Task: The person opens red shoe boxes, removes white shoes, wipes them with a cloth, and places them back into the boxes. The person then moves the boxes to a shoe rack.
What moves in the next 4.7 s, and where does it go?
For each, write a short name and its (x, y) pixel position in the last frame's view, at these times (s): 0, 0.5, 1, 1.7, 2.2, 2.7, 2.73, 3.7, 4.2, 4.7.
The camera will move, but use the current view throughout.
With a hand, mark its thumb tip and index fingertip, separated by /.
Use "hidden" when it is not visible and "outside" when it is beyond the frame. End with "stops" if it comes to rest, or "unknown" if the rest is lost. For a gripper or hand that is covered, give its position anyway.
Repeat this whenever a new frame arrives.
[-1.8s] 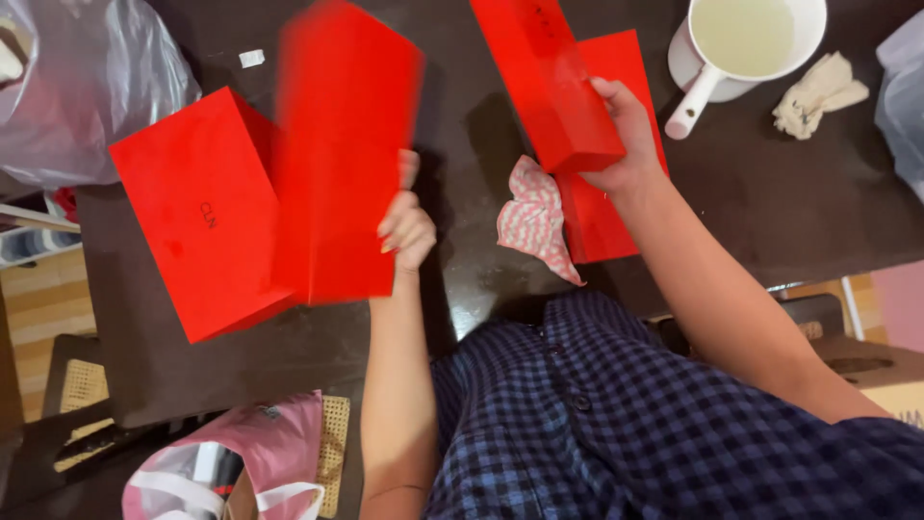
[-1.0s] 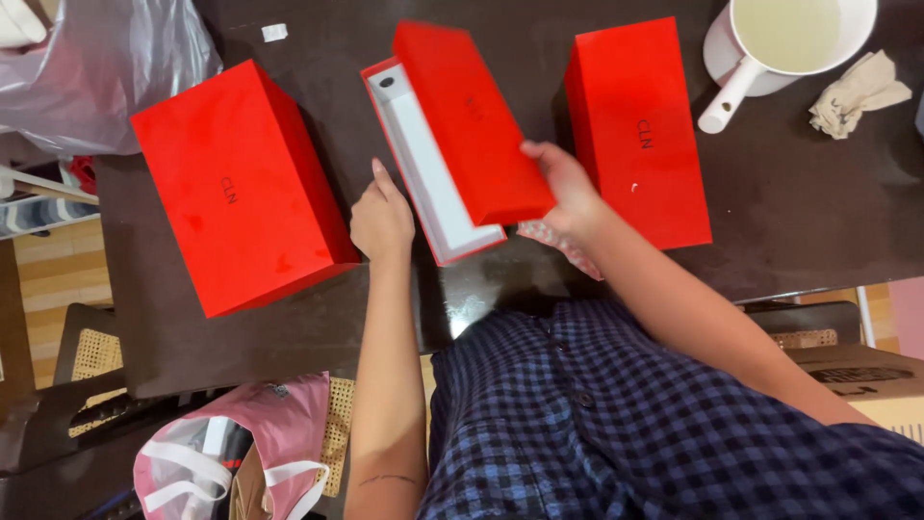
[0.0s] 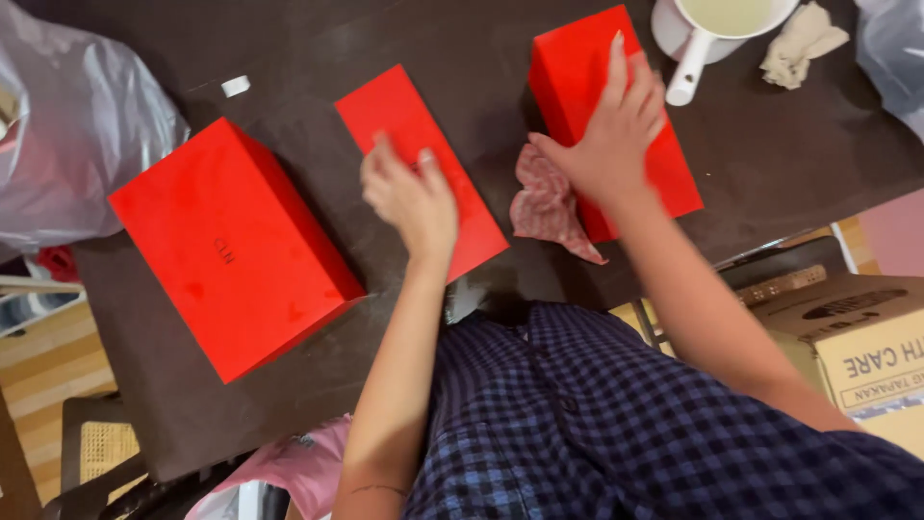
narrow red shoe box lid: (416, 159) (385, 167) (385, 167) (351, 242) (338, 272) (315, 257) stops
red shoe box base with white interior: (546, 101) (573, 179) (520, 118) (457, 44) stops
red shoe box lid with white underside: (618, 123) (563, 84) (471, 123) (348, 175) (292, 166) (271, 157) stops
white heeled sandal: hidden hidden hidden (469, 35) (405, 92) (406, 163) stops
shiny pink mini party hat with pompom: hidden hidden hidden (453, 54) (453, 54) (453, 54) (453, 54) (381, 147) (230, 322) (198, 470)
left hand: (428, 160)/(381, 139) (511, 155)/(504, 135) (405, 114)/(402, 107) (338, 172)/(281, 160) (377, 194)/(365, 167) (387, 164)/(369, 132) (387, 168)/(372, 138) (405, 183)/(302, 111) (254, 349)/(194, 360) (250, 433)/(189, 467)
right hand: (534, 148)/(602, 61) (526, 117)/(575, 34) unknown

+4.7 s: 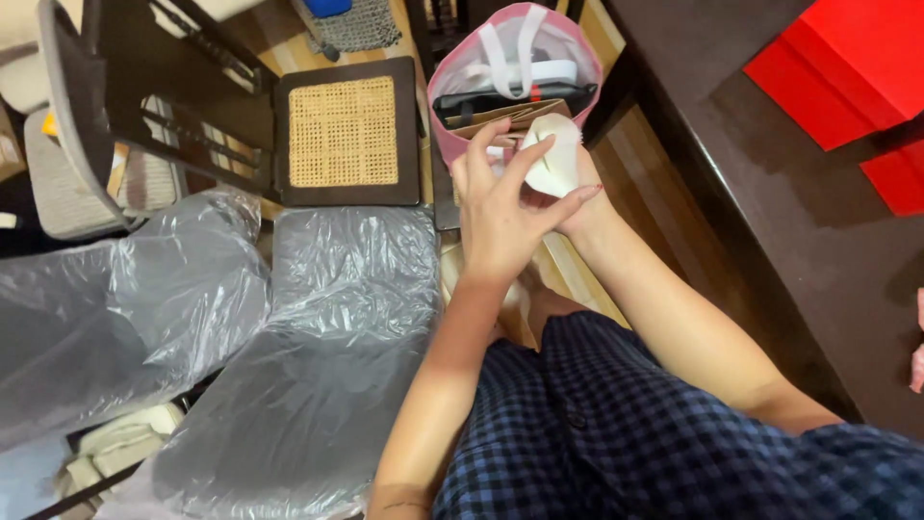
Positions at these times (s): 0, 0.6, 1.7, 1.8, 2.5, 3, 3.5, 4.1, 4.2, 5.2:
pink and white patterned cloth: (918, 354) (918, 354) (918, 354) (918, 354) (918, 354) outside outside outside outside outside
shiny pink mini party hat with pompom: (550, 155) (481, 151) outside outside hidden hidden hidden hidden hidden hidden
left hand: (584, 194)/(550, 144) (468, 160)/(465, 152) (400, 166)/(416, 161) (418, 144)/(436, 141) outside/(913, 299) outside/(904, 363) (895, 358)/(861, 330) (875, 351)/(856, 345) (882, 359)/(868, 343) outside
right hand: (555, 127)/(524, 134) (494, 105)/(480, 135) (472, 41)/(455, 51) (526, 31)/(506, 41) outside (914, 438)/outside outside (828, 371)/(912, 357) (828, 375)/(907, 356) outside

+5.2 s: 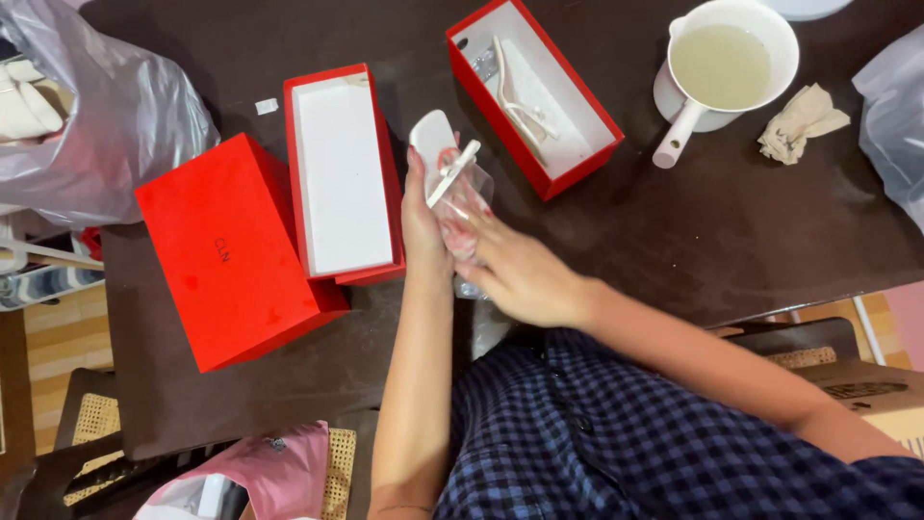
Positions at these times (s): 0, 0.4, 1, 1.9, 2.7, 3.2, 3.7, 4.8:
white heeled sandal: (450, 188) (432, 184) (481, 237) (424, 146) (460, 161) (468, 194) (466, 201) (479, 206)
pink and white patterned cloth: (462, 220) (463, 228) (455, 114) (504, 199) (504, 237) (499, 257) (487, 253) (551, 242)
left hand: (407, 153)/(451, 134) (381, 135)/(414, 110) (416, 146)/(445, 134) (356, 99)/(378, 79) (466, 174)/(435, 154) (459, 207)/(440, 202) (456, 211)/(443, 216) (469, 203)/(444, 220)
right hand: (456, 262)/(441, 203) (500, 259)/(474, 230) (458, 138)/(440, 130) (489, 228)/(492, 183) (516, 249)/(509, 230) (505, 297)/(496, 285) (500, 276)/(482, 260) (576, 223)/(562, 225)

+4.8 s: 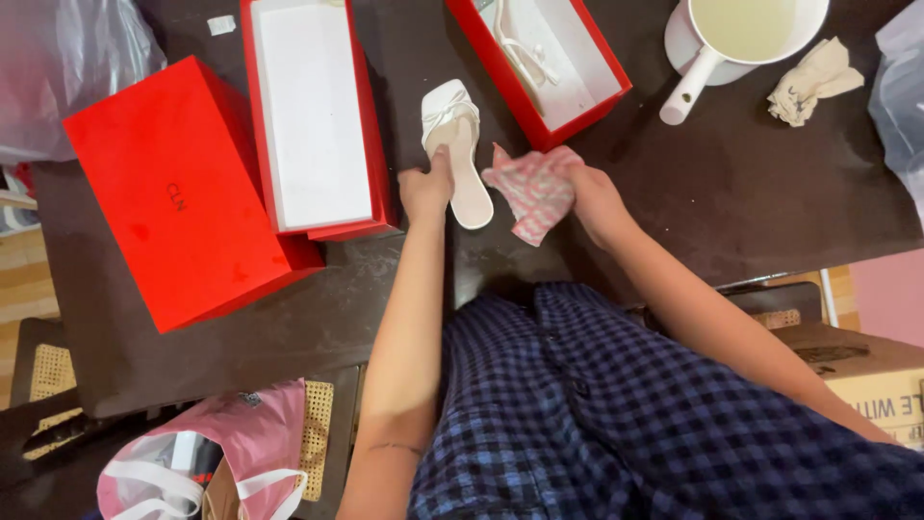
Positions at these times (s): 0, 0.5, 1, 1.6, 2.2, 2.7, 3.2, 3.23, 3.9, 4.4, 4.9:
white heeled sandal: (456, 152) (450, 166) (448, 167) (448, 159) (458, 184) (462, 175) (416, 134) (416, 131) (386, 123) stops
white heeled sandal: (520, 52) (520, 52) (520, 52) (520, 52) (520, 52) (520, 52) (520, 52) (520, 52) (505, 65) (455, 210) (455, 241)
pink and white patterned cloth: (533, 189) (551, 215) stops
crumpled beige cloth: (813, 82) (811, 83) (564, 208) (447, 176) (453, 178) (458, 203) (529, 97) (539, 67) (529, 132) (519, 193) (486, 230)
left hand: (446, 149)/(419, 167) (578, 120)/(550, 136) (438, 182)/(413, 151) (423, 159)/(421, 165) (435, 168)/(430, 180) (435, 164)/(427, 174) (396, 116)/(384, 115) (398, 112)/(384, 108) (486, 184)/(416, 119) (383, 182)/(410, 205) (401, 231)/(372, 244)
right hand: (558, 172)/(544, 175) (738, 133)/(770, 108) (565, 218)/(555, 210) (427, 242)/(439, 180) (436, 230)/(445, 174) (454, 256)/(449, 229) (554, 94)/(552, 85) (559, 73)/(557, 62) (498, 3)/(490, 13) (540, 135)/(514, 135) (510, 228)/(513, 211)

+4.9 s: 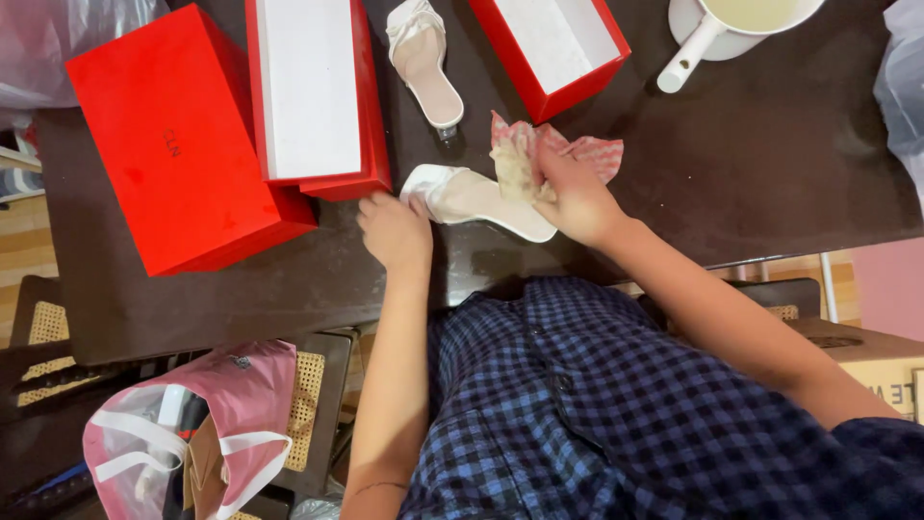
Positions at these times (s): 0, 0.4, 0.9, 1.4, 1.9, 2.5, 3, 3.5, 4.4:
white heeled sandal: (476, 201) (470, 195) (462, 193) (459, 189) (445, 199) (476, 176) (449, 220) (468, 194) (487, 226)
pink and white patterned cloth: (575, 152) (575, 152) (575, 152) (575, 152) (575, 152) (575, 152) (575, 152) (575, 152) (544, 218)
crumpled beige cloth: (520, 166) (501, 191) (467, 207) (473, 197) (503, 128) (563, 82) (489, 82) (542, 109) (657, 267)
left hand: (422, 194)/(391, 205) (457, 191)/(416, 156) (445, 183)/(423, 169) (438, 169)/(419, 170) (422, 178)/(413, 147) (439, 160)/(472, 139) (479, 140)/(494, 135) (465, 159)/(471, 143) (503, 194)/(502, 196)
right hand: (532, 192)/(536, 175) (521, 233)/(502, 210) (459, 252)/(461, 195) (493, 224)/(490, 208) (535, 123)/(517, 119) (564, 136)/(546, 118) (512, 115)/(503, 97) (560, 115)/(548, 102) (545, 199)/(548, 172)

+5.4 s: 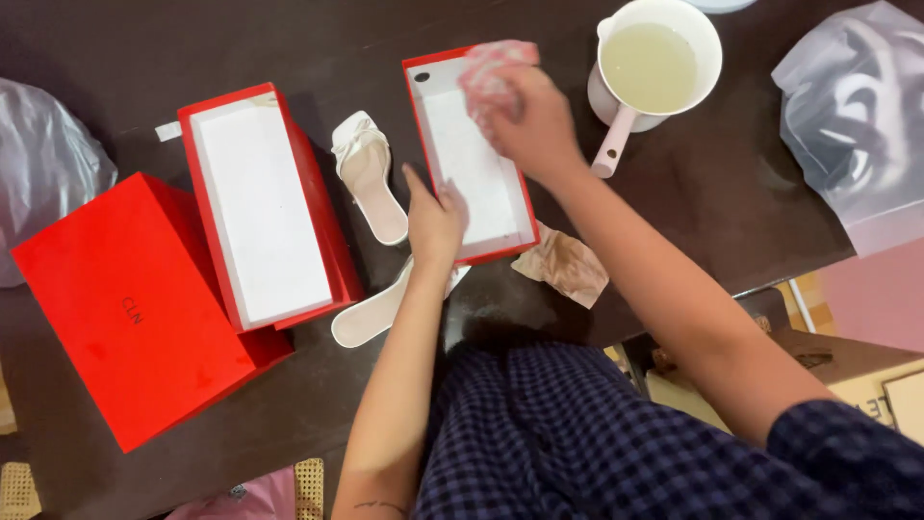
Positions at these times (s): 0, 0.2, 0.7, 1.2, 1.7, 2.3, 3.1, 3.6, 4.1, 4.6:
red shoe box base with white interior: (469, 156) (470, 153) (457, 135) (462, 140) (472, 144) (496, 141) (504, 146) (513, 134) (514, 136) (502, 133)
white heeled sandal: (370, 176) (370, 176) (370, 176) (370, 176) (370, 176) (370, 176) (370, 176) (370, 176) (370, 176) (412, 198)
pink and white patterned cloth: (494, 79) (438, 113) (477, 171) (464, 192) (448, 128) (492, 211) (503, 226) (507, 114) (529, 147) (557, 176)
left hand: (445, 185)/(401, 164) (440, 172)/(417, 147) (444, 172)/(419, 145) (440, 178)/(416, 152) (438, 172)/(419, 140) (453, 159)/(443, 130) (457, 155)/(450, 125) (472, 155)/(458, 119) (464, 152)/(457, 123) (402, 172)/(376, 163)
right hand: (494, 111)/(494, 87) (454, 140)/(428, 108) (459, 222)/(448, 180) (474, 235)/(452, 189) (444, 128)/(450, 88) (479, 192)/(498, 193) (493, 215)/(501, 220) (476, 149)/(476, 107) (515, 177)/(518, 153) (578, 138)/(572, 134)

